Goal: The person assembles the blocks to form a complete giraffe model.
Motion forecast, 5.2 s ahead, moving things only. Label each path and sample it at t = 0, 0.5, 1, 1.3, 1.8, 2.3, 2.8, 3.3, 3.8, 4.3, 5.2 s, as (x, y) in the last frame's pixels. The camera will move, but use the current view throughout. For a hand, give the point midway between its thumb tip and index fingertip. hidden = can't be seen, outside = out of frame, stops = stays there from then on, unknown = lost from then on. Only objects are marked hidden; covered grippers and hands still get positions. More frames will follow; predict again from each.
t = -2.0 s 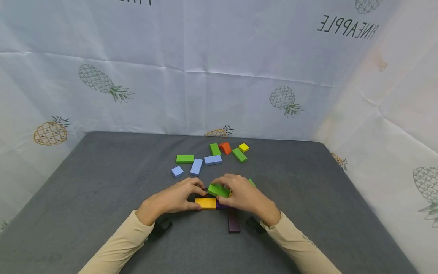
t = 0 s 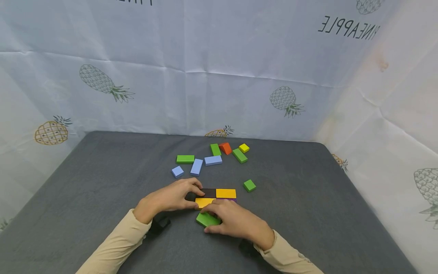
right hand: (202, 226) (201, 232) (200, 230) (200, 230) (204, 225) (209, 214) (215, 201) (226, 183) (231, 171) (234, 176) (245, 191)

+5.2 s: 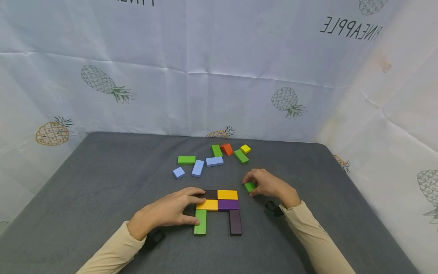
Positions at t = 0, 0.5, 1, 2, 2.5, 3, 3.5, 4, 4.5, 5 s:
small green square block: (250, 186) (246, 186) (240, 190) (224, 203) (217, 212) (209, 225) (203, 238) (201, 246) (200, 244) (199, 242)
right hand: (247, 192) (242, 190) (236, 195) (219, 208) (214, 218) (205, 231) (199, 245) (197, 255) (199, 253) (199, 249)

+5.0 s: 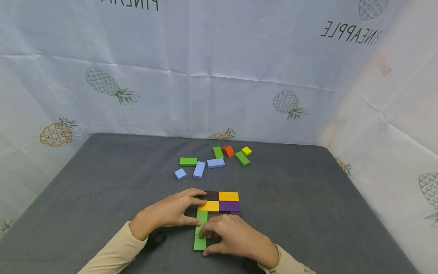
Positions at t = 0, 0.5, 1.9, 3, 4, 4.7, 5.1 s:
small light blue square block: (180, 174) (180, 174) (180, 174) (180, 174) (180, 174) (184, 174) (190, 172)
left hand: (203, 216) (203, 217) (203, 225) (203, 225) unknown
right hand: (201, 250) (210, 233) (211, 194) (194, 182) (178, 179) (179, 180) (184, 178)

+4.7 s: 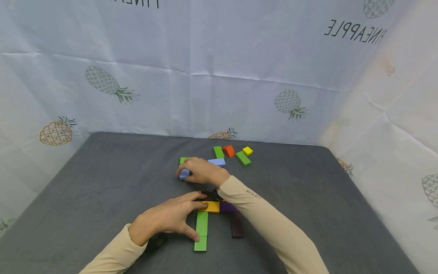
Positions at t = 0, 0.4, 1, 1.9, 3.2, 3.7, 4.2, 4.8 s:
small light blue square block: (184, 174) (191, 173) (199, 172) (212, 174) (226, 185) (229, 191) (231, 198) (235, 210)
right hand: (179, 180) (185, 178) (194, 176) (208, 180) (222, 192) (226, 197) (228, 202) (233, 215)

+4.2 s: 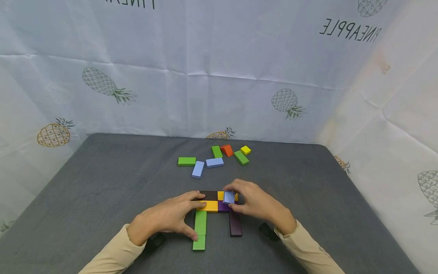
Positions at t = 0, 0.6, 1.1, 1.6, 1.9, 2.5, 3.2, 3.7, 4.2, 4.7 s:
small light blue square block: (229, 197) (233, 209) (236, 219) (238, 232) (239, 238) (237, 244) stops
right hand: (226, 201) (231, 214) (233, 224) (235, 238) (236, 244) (235, 249) (234, 249) (233, 247) (232, 230) (233, 235)

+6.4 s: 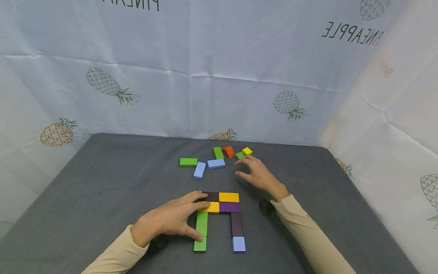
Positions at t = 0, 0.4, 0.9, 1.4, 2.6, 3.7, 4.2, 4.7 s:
long green block: (240, 156) (240, 156) (243, 159) (242, 160) (244, 173) (246, 189) (245, 194) (246, 195)
right hand: (236, 171) (237, 164) (239, 162) (238, 163) (242, 175) (242, 188) (242, 192) (242, 193)

